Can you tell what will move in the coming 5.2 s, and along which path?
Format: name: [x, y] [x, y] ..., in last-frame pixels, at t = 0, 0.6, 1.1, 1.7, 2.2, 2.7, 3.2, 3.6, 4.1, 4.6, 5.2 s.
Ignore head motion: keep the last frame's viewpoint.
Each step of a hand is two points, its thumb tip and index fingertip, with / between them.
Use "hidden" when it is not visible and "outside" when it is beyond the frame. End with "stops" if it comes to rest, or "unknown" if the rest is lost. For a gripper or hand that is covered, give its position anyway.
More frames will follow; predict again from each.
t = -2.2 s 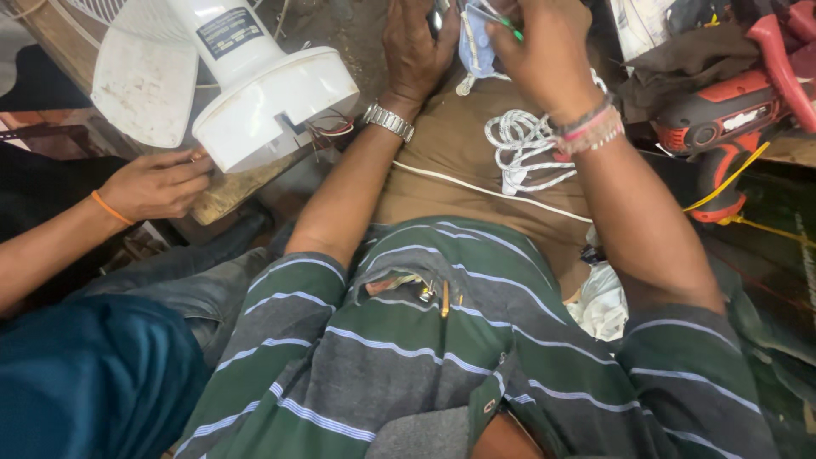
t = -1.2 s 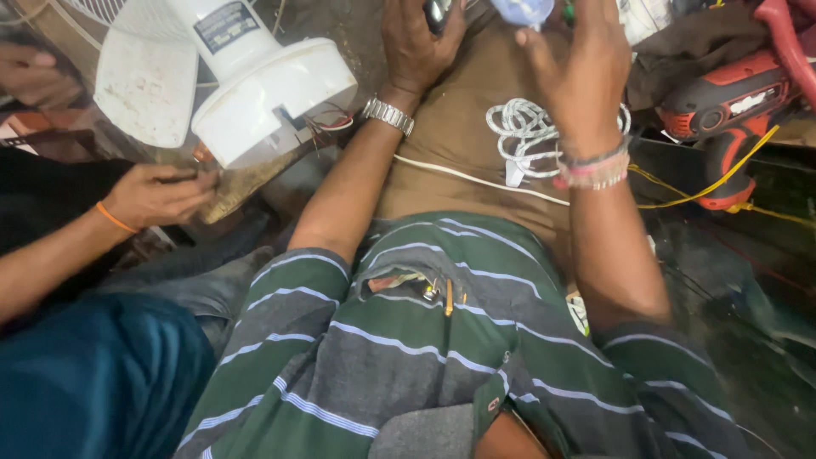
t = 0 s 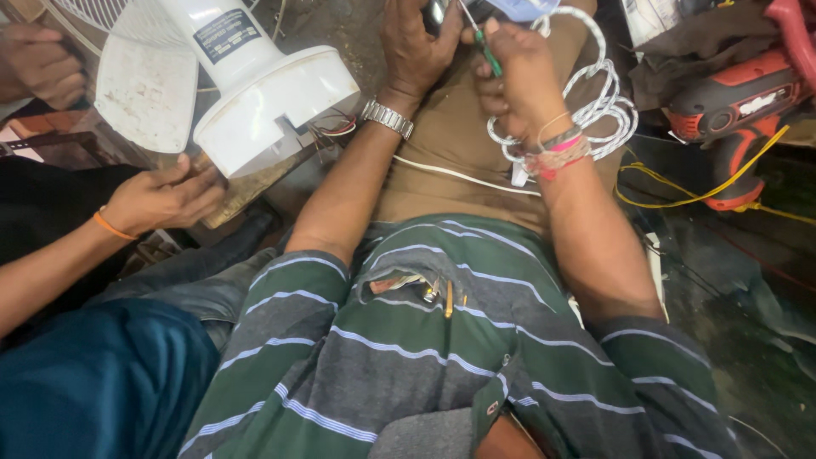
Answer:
green-handled screwdriver: [482, 42] [483, 39] [481, 37] [466, 16] [464, 14] [462, 12] [459, 10] [473, 38] [486, 31] [506, 31] outside
white and steel clothes iron: [444, 11] [442, 12] [448, 8] outside outside outside outside outside outside outside outside
left hand: [456, 6]/outside [452, 9]/outside [440, 11]/outside [430, 3]/outside [428, 3]/outside outside outside outside [458, 2]/outside outside outside
right hand: [487, 31]/[474, 43] [470, 41]/[481, 34] [469, 32]/[480, 25] [472, 25]/[468, 25] [464, 23]/[462, 13] [461, 24]/[462, 5] [462, 28]/[463, 13] [459, 29]/[466, 14] [474, 35]/[479, 13] [494, 35]/[507, 14] [496, 28]/[500, 3]

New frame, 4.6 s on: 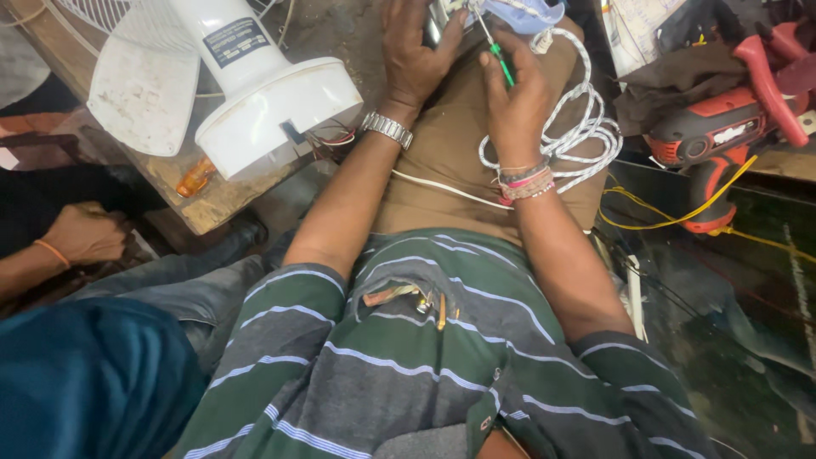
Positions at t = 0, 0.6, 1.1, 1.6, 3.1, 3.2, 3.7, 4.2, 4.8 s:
green-handled screwdriver: [497, 52] [478, 17] hidden hidden hidden hidden [487, 54] [479, 42] [470, 27]
white and steel clothes iron: [451, 13] [453, 10] [454, 11] [451, 17] [441, 29] [446, 22] [444, 30] [441, 28] [444, 21]
left hand: [461, 15]/outside [459, 10]/outside [459, 14]/outside [457, 15]/outside [455, 20]/[437, 19] [453, 20]/[435, 13] [451, 22]/[437, 19] [451, 19]/[438, 15] [451, 14]/[437, 4]
right hand: [486, 56]/[498, 36] [488, 50]/[492, 26] [475, 43]/[484, 22] [473, 44]/[481, 24] [509, 19]/[525, 5] [486, 73]/[487, 44] [472, 55]/[478, 33] [484, 63]/[473, 19] [471, 46]/[466, 34]

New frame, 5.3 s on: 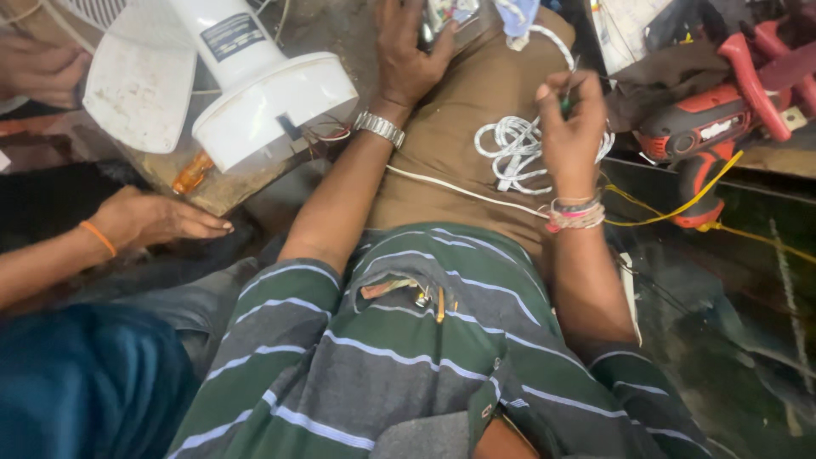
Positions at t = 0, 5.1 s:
left hand: [451, 24]/outside [443, 57]/[444, 35]

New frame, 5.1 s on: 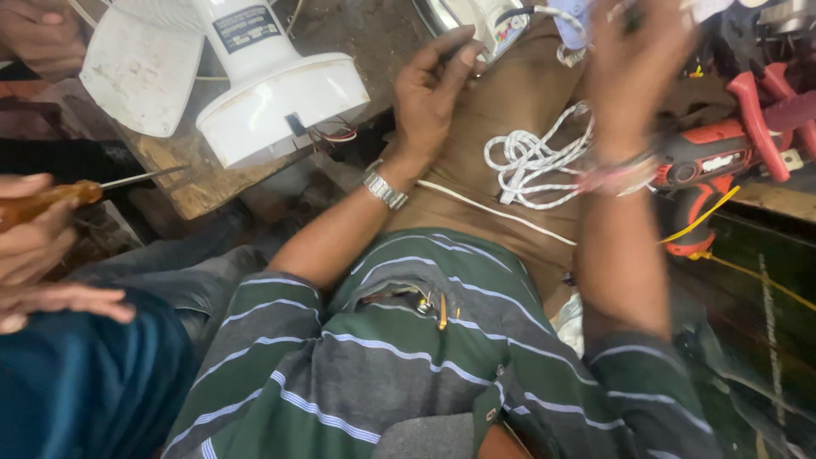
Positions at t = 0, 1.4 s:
left hand: [467, 59]/[469, 38] outside

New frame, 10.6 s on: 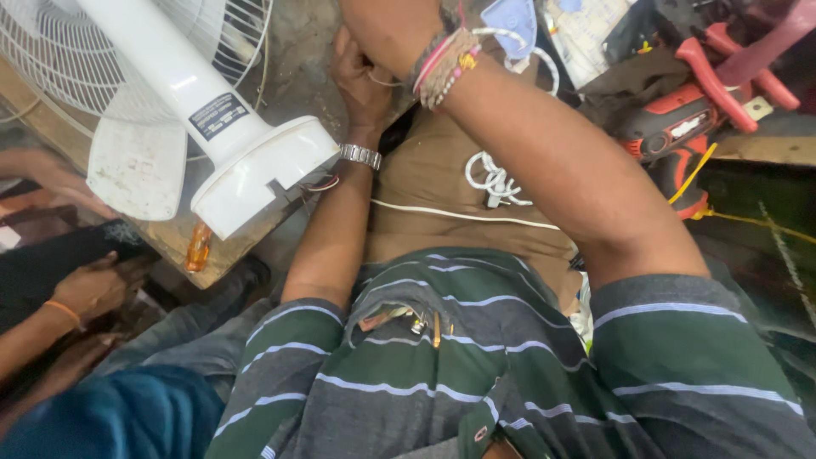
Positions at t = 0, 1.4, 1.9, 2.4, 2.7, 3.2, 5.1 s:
green-handled screwdriver: hidden outside [480, 15] [439, 107] [450, 40] [421, 41] hidden
white and steel clothes iron: hidden [393, 40] [393, 40] [393, 40] [387, 53] [393, 57] hidden
long light-blue handle cover: hidden outside [398, 6] [384, 55] [406, 12] [390, 20] hidden
left hand: [390, 45]/[376, 34] [387, 30]/[362, 5] [370, 7]/outside [373, 56]/[374, 49] [365, 16]/[329, 1] [369, 13]/[352, 10] unknown
right hand: [350, 23]/[356, 9] [609, 4]/outside [457, 26]/[444, 20] [424, 99]/[422, 65] [432, 43]/[430, 6] [410, 44]/[405, 11] unknown

